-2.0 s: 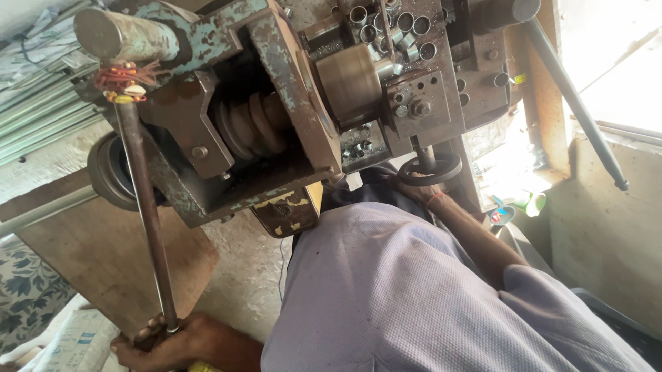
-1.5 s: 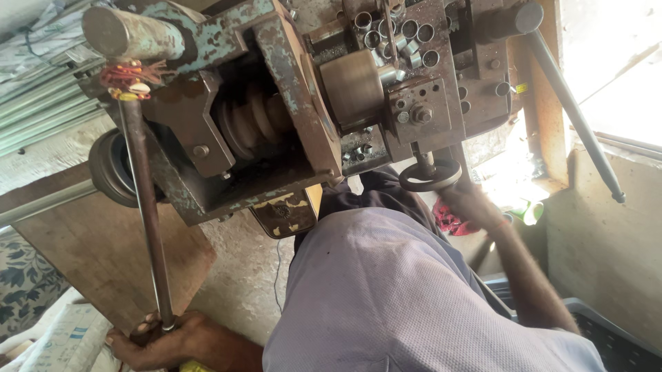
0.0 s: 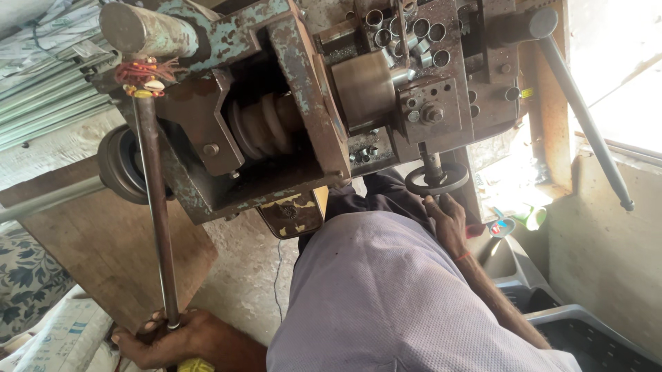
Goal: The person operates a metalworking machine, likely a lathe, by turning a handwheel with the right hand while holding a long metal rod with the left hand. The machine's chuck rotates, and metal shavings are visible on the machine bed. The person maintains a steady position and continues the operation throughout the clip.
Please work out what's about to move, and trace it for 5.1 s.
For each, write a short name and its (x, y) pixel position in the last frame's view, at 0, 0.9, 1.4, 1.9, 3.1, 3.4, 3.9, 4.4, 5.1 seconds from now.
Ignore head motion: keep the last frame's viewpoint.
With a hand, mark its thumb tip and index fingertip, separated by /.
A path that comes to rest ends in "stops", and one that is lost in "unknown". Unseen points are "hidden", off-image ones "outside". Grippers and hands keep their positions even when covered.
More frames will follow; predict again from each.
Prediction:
right hand: (428, 197)/(427, 201) (454, 185)/(455, 191) (447, 174)/(443, 169) (416, 197)/(410, 202) (479, 185)/(447, 182) (483, 183)/(446, 193) (411, 194)/(412, 188) (411, 198)/(409, 196) (411, 197)/(409, 199)

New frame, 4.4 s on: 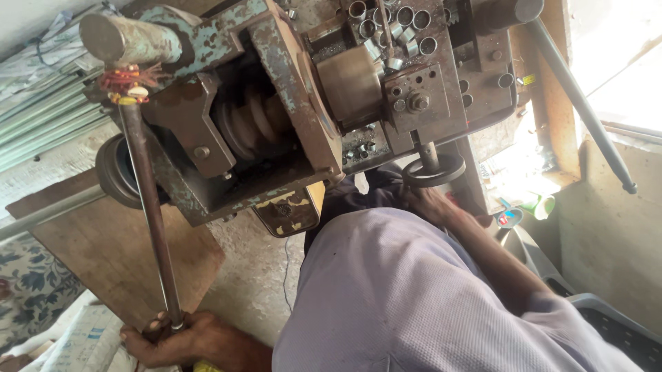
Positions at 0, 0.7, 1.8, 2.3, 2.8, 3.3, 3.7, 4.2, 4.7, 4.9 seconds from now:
left hand: (123, 335)/(136, 331) (124, 347)/(142, 336) (127, 344)/(142, 334) (127, 345)/(139, 336) (168, 338)/(139, 346) (117, 351)/(135, 336) (116, 353)/(138, 340) (121, 355)/(142, 335) (122, 353)/(140, 336) (138, 349)/(139, 340)
right hand: (410, 193)/(409, 191) (411, 192)/(409, 194) (479, 175)/(448, 187) (404, 179)/(404, 179) (419, 181)/(418, 179) (443, 183)/(440, 188) (434, 183)/(428, 187) (472, 170)/(447, 189) (454, 180)/(452, 189) (405, 191)/(410, 190)

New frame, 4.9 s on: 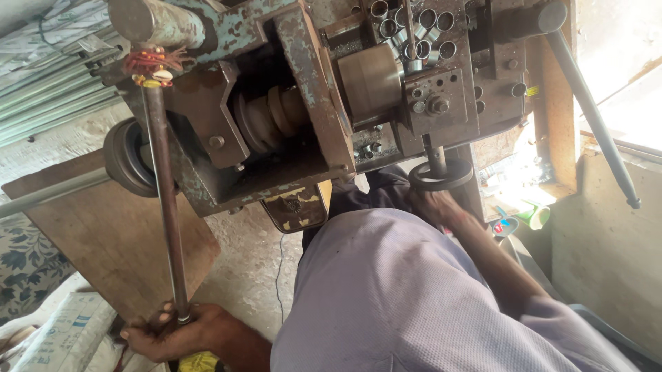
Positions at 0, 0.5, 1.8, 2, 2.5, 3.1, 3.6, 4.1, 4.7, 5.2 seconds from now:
left hand: (142, 336)/(143, 327) (118, 339)/(140, 326) (121, 338)/(140, 325) (130, 342)/(138, 323) (124, 349)/(138, 326) (120, 339)/(144, 325) (123, 338)/(141, 324) (121, 339)/(140, 325) (118, 343)/(141, 327) (116, 341)/(140, 327)
right hand: (412, 192)/(416, 191) (448, 198)/(450, 175) (427, 174)/(425, 173) (454, 189)/(447, 187) (412, 181)/(415, 179) (451, 180)/(435, 190) (485, 173)/(453, 195) (454, 181)/(449, 177) (415, 183)/(413, 182) (422, 190)/(419, 196)

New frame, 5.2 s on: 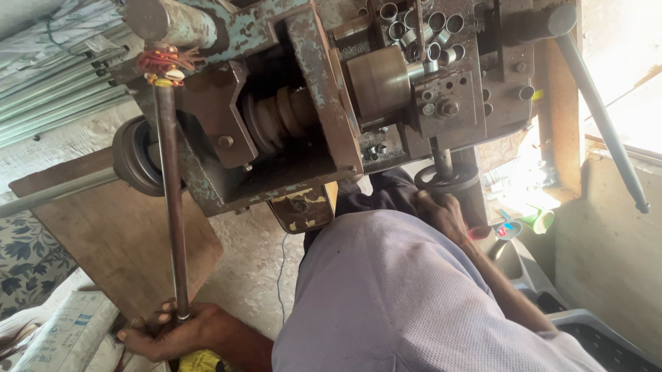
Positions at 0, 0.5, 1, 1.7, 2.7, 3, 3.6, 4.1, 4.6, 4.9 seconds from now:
left hand: (119, 336)/(143, 323) (122, 336)/(145, 321) (125, 337)/(142, 319) (122, 340)/(144, 323) (124, 336)/(147, 323) (128, 338)/(144, 318) (135, 335)/(160, 320) (121, 340)/(145, 323) (126, 339)/(145, 321) (166, 311)/(136, 334)
right hand: (427, 192)/(424, 198) (487, 176)/(458, 194) (446, 177)/(450, 178) (423, 193)/(423, 189) (485, 179)/(459, 196) (415, 186)/(417, 181) (452, 190)/(441, 181) (435, 181)/(437, 182) (483, 179)/(455, 192) (488, 177)/(459, 194)

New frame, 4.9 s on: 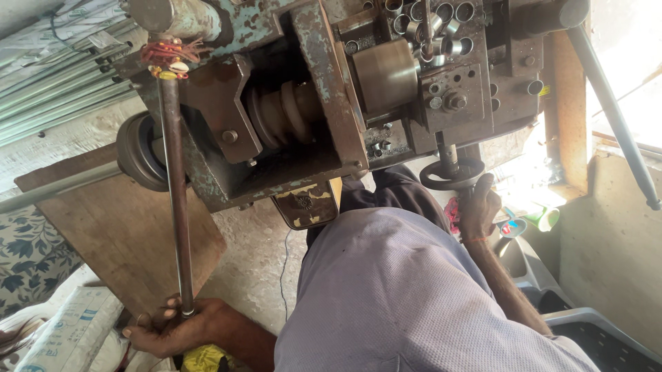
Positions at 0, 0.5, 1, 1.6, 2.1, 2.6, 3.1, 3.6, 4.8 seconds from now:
left hand: (168, 305)/(138, 328) (153, 317)/(137, 318) (126, 333)/(151, 317) (123, 331)/(146, 316) (126, 328)/(149, 314) (126, 331)/(147, 314) (132, 332)/(159, 316) (123, 333)/(148, 318) (127, 330)/(146, 312)
right hand: (492, 174)/(462, 192) (461, 193)/(461, 181) (437, 176)/(437, 173) (445, 187)/(434, 197) (494, 171)/(463, 189) (453, 171)/(451, 172) (454, 180)/(448, 174) (429, 184)/(427, 174) (468, 168)/(465, 178)

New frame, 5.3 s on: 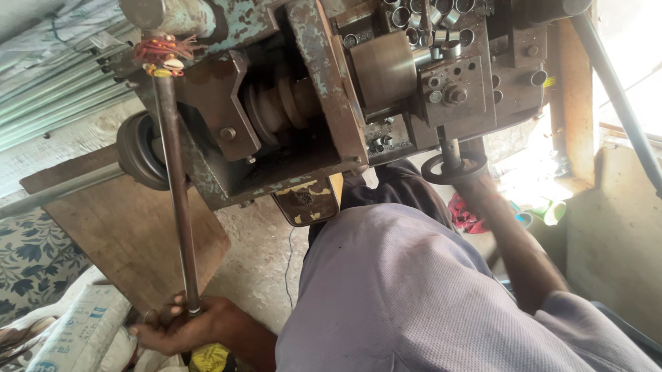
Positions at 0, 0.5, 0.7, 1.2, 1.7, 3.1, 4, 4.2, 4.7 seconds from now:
long metal lever rod: (179, 193) (180, 192) (179, 193) (179, 192) (177, 192) (178, 194) (193, 199) (189, 197) (197, 198)
left hand: (130, 333)/(154, 316) (129, 329)/(152, 316) (129, 331)/(152, 315) (132, 331)/(152, 312) (132, 329)/(149, 312) (129, 331)/(152, 316) (162, 321)/(143, 317) (195, 300)/(153, 330) (187, 317)/(162, 327)
right hand: (442, 178)/(439, 169) (429, 182)/(432, 175) (465, 170)/(450, 191) (496, 166)/(466, 185) (466, 180)/(469, 183) (493, 170)/(461, 182) (426, 188)/(431, 189) (465, 192)/(457, 177) (423, 187)/(426, 190)

